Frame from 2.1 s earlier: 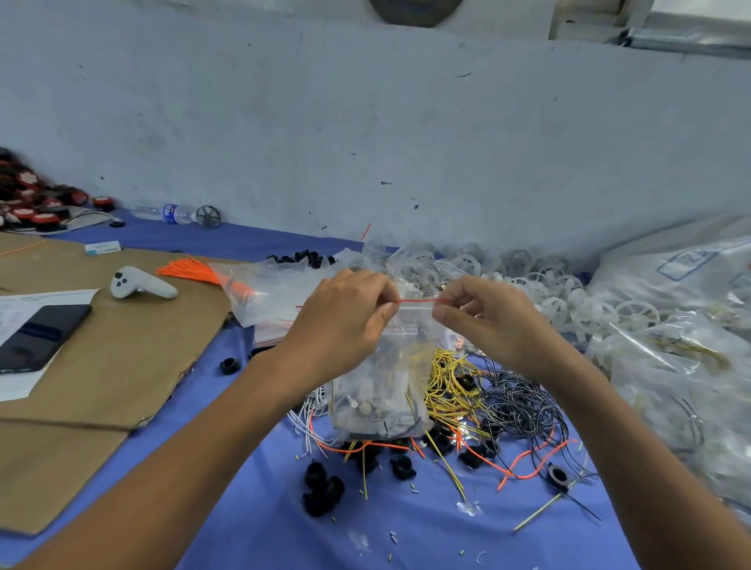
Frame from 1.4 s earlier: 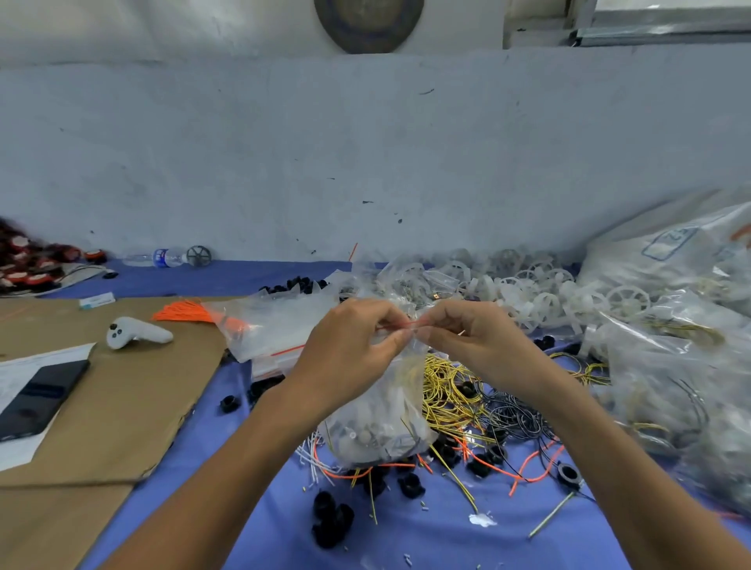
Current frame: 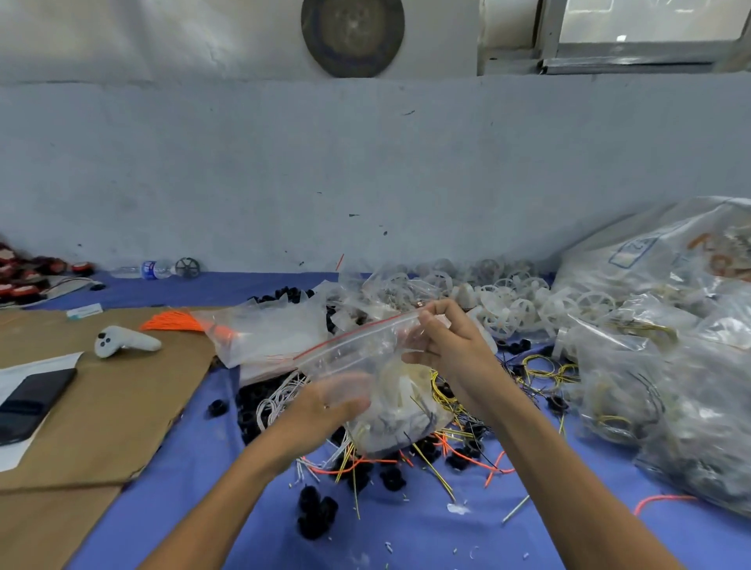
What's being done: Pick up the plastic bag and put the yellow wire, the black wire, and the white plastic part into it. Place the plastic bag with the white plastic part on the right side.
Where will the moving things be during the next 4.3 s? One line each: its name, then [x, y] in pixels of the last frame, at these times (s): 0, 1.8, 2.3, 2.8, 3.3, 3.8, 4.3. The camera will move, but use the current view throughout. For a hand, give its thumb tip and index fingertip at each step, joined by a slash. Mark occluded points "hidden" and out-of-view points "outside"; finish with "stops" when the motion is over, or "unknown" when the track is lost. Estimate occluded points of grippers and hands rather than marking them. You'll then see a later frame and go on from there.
clear zip bag: hidden hidden hidden [287, 380] [325, 383] [352, 362] [350, 378]

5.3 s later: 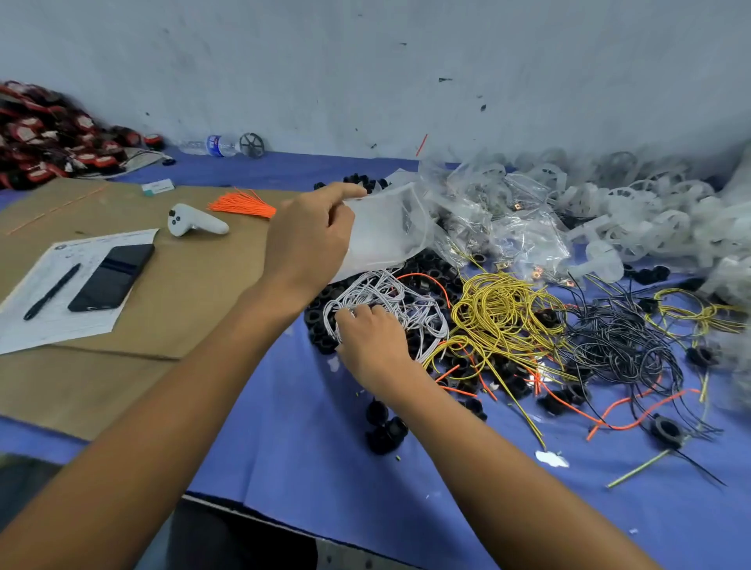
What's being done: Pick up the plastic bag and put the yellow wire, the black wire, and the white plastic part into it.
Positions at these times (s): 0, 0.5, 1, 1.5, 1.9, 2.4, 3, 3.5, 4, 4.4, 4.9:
clear zip bag: [378, 233] [379, 236] [406, 279] [445, 300] [444, 297] [433, 297] [444, 302] [454, 307] [435, 303] [429, 291] [449, 321]
coiled white wire: [358, 308] [462, 283] [502, 296] [472, 300] [449, 303] [420, 307] [429, 312] hidden hidden hidden hidden
coiled yellow wire: hidden hidden hidden hidden hidden [497, 299] [576, 258] [503, 334] [489, 329] [478, 325] [466, 320]
left hand: [338, 205]/[365, 189] [347, 205]/[364, 195] [422, 264]/[429, 247] [470, 320]/[496, 297] [423, 276]/[436, 262] [392, 256]/[413, 249] [406, 264]/[425, 257] [428, 273]/[443, 265] [460, 317]/[479, 291] [440, 281]/[452, 263] [435, 285]/[448, 272]
right hand: [347, 339]/[345, 322] [474, 285]/[467, 287] [522, 287]/[507, 282] [488, 394]/[499, 400] [429, 318]/[419, 313] [474, 314]/[504, 330] [609, 267]/[591, 264] [513, 302]/[500, 317] [504, 364]/[519, 385] [439, 307]/[433, 305] [619, 388]/[631, 377]

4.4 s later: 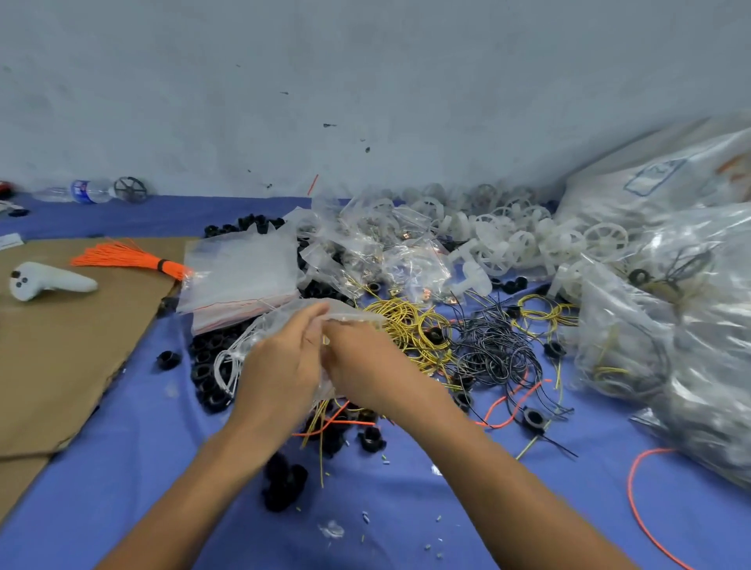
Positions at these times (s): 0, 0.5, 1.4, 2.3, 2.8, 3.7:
clear zip bag: [311, 329] [332, 356] [332, 359] [308, 339] [316, 337] [335, 360]
coiled yellow wire: [359, 355] [348, 352] [343, 353] hidden hidden [345, 355]
coiled black wire: hidden [499, 351] [463, 306] hidden hidden hidden
left hand: [316, 319]/[329, 299] [313, 323]/[327, 308] [311, 326]/[324, 308] [343, 343]/[354, 311] [321, 330]/[334, 305] [316, 320]/[327, 304]
right hand: [324, 343]/[320, 341] [495, 389]/[502, 378] [458, 307]/[453, 313] [334, 340]/[320, 354] [318, 374]/[307, 365] [404, 414]/[412, 422]

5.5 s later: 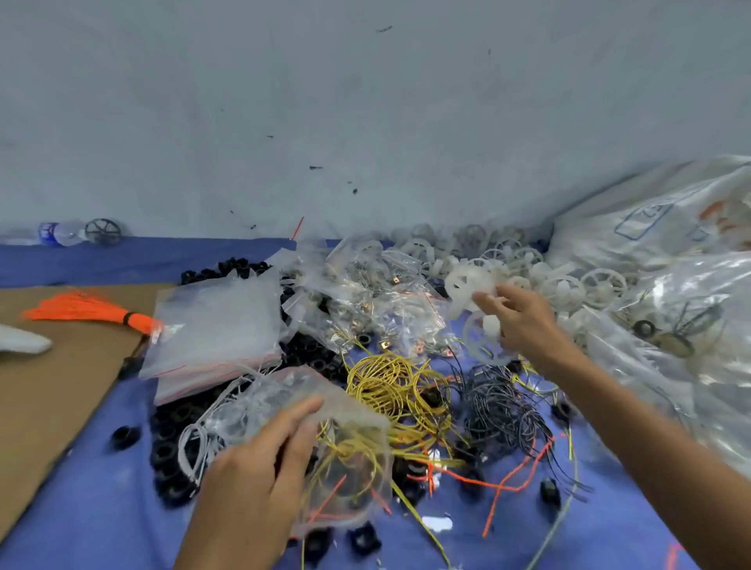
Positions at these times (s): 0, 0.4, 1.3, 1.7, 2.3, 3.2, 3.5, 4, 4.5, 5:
clear zip bag: [323, 447] [331, 443] [328, 470] [296, 427] [288, 425] [296, 437] [289, 435] [328, 458] [281, 463] [297, 459]
white plastic wheel parts: [475, 300] [406, 463] [345, 490] hidden hidden hidden hidden hidden hidden hidden
small clear packet of hardware: hidden hidden hidden hidden hidden [340, 291] [345, 259] [470, 311] hidden hidden
left hand: [323, 427]/[338, 402] [321, 385]/[333, 374] [334, 407]/[345, 380] [359, 431]/[379, 400] [350, 420]/[366, 390] [306, 414]/[323, 383] [291, 416]/[321, 389] [306, 391]/[322, 377] [336, 403]/[350, 379] [321, 481]/[310, 412]
right hand: [475, 292]/[484, 314] [403, 435]/[401, 471] [353, 479]/[324, 435] [342, 491]/[340, 478] [305, 454]/[306, 433] [348, 314]/[339, 310] [378, 275]/[375, 278] [474, 326]/[495, 321] [330, 469]/[320, 465] [327, 432]/[308, 420]

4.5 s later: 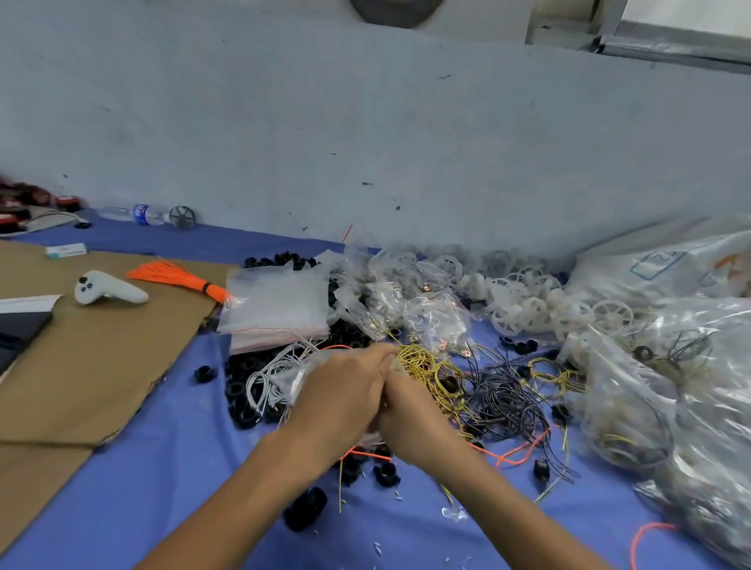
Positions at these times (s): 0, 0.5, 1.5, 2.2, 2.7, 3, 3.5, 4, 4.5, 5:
clear zip bag: [340, 394] [352, 392] [352, 342] [349, 381] [359, 398] [356, 397] [357, 402] [351, 404] [348, 402] [343, 401]
coiled yellow wire: hidden hidden [369, 402] [347, 439] [345, 460] [344, 458] [342, 461] [338, 462] [335, 461] [331, 460]
black plastic ring: hidden hidden [357, 380] [345, 402] [343, 429] [342, 430] [341, 431] [339, 432] [337, 430] [331, 429]
white plastic wheel parts: hidden hidden [356, 396] [358, 407] [363, 431] [363, 431] [365, 433] [362, 434] [362, 431] [358, 427]
left hand: [387, 354]/[396, 342] [372, 405]/[371, 355] [311, 245]/[318, 242] [307, 290]/[301, 271] [327, 296]/[326, 281] [332, 298]/[331, 284] [340, 312]/[343, 309] [339, 315]/[344, 316] [339, 316]/[342, 317] [337, 316]/[338, 320]
right hand: [373, 407]/[367, 402] [373, 380]/[359, 372] [405, 282]/[425, 292] [403, 306]/[426, 321] [341, 312]/[346, 314] [343, 305]/[345, 314] [349, 316]/[355, 322] [349, 320]/[356, 325] [353, 328]/[365, 327] [371, 339]/[384, 334]

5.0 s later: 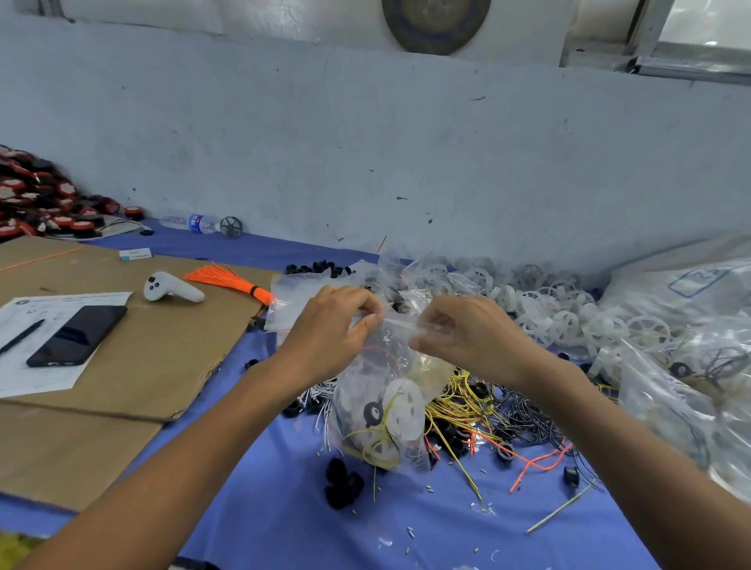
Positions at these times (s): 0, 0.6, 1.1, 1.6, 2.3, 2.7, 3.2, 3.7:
clear zip bag: [385, 390] [390, 398] [403, 395] [403, 396] [397, 394] stops
coiled yellow wire: [373, 441] [381, 436] [393, 433] [395, 436] [388, 435] [388, 436] [389, 440] [394, 440]
black plastic ring: [373, 414] [373, 417] [386, 419] [388, 420] [386, 421] [386, 421] [388, 425] [393, 421]
white plastic wheel parts: [398, 414] [401, 413] [414, 412] stops
left hand: [381, 315]/[382, 319] [429, 335]/[426, 322] [439, 340]/[437, 335] [416, 341]/[414, 336] [395, 333]/[391, 332] [380, 330]/[377, 330] [370, 328]/[367, 330] [349, 319]/[341, 320]
right hand: [411, 336]/[423, 333] [441, 338]/[443, 343] [451, 340]/[453, 346] [458, 344]/[459, 348] [461, 345]/[463, 352] [463, 347]/[466, 354] [452, 346]/[452, 345] [453, 339]/[466, 349]

